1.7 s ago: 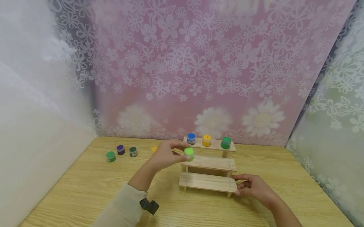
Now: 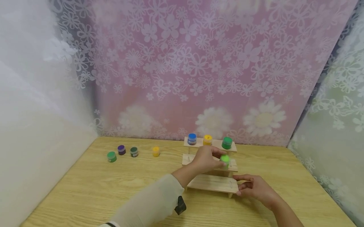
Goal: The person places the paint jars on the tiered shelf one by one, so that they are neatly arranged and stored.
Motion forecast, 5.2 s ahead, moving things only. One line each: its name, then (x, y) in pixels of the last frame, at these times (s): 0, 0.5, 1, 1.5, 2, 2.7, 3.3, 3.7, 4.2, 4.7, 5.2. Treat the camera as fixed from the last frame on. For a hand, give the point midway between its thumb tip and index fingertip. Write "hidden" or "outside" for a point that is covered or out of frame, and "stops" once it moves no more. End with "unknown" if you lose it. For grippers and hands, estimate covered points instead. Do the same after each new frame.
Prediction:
left hand: (231, 159) (233, 159) (229, 158) (214, 161) (191, 154) (167, 145) (163, 143) (164, 147) (161, 150) (160, 149) (164, 148)

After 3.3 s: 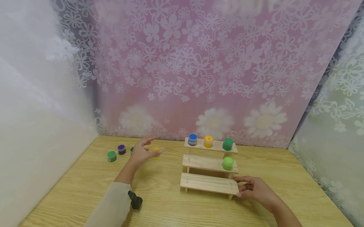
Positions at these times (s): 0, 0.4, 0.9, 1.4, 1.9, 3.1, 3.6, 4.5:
yellow paint jar: (156, 151) (156, 151) (156, 151) (156, 151) (160, 149) (191, 156) (205, 158) (209, 159)
left hand: (164, 143) (164, 147) (162, 150) (161, 149) (165, 148) (195, 155) (209, 158) (214, 157)

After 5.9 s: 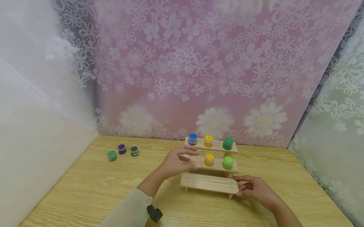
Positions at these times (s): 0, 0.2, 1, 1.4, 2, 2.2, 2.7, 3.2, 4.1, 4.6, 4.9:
green paint jar: (112, 156) (112, 156) (112, 156) (112, 156) (112, 156) (112, 156) (112, 156) (112, 156) (112, 156) (118, 154) (124, 152)
left hand: (202, 160) (195, 157) (164, 151) (152, 150) (134, 148) (128, 148) (119, 150) (118, 153) (117, 154) (123, 152) (128, 151)

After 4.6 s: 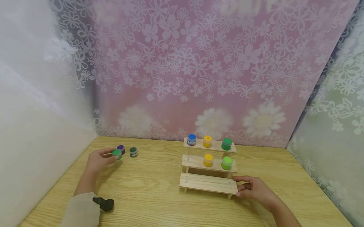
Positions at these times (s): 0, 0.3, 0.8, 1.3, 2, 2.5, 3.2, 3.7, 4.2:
green paint jar: (117, 154) (122, 153) (131, 153) (140, 152) (154, 152) (164, 152) (180, 153) (186, 155) (190, 157)
left hand: (122, 152) (127, 151) (135, 151) (144, 150) (158, 151) (169, 151) (185, 152) (192, 153) (195, 155)

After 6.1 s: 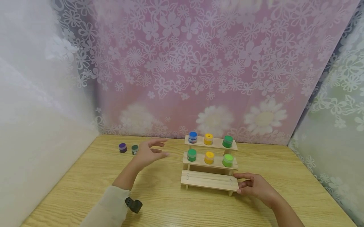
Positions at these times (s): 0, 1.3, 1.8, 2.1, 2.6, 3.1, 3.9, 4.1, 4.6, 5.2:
purple paint jar: (123, 148) (123, 148) (123, 148) (123, 148) (123, 148) (124, 150) (126, 149) (128, 149) (136, 150) (148, 153)
left hand: (172, 146) (136, 142) (131, 143) (130, 144) (130, 147) (130, 148) (131, 147) (134, 147) (142, 148) (154, 151)

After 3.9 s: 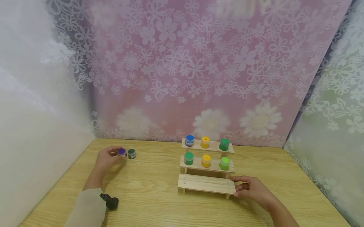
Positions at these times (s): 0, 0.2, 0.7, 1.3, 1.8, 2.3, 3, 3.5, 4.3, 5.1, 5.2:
purple paint jar: (122, 153) (124, 152) (132, 154) (144, 156) (155, 160) (165, 163) (184, 170) (198, 177) (211, 184) stops
left hand: (128, 151) (130, 151) (138, 152) (150, 154) (161, 159) (171, 162) (191, 169) (205, 177) (217, 183) (214, 179) (211, 178)

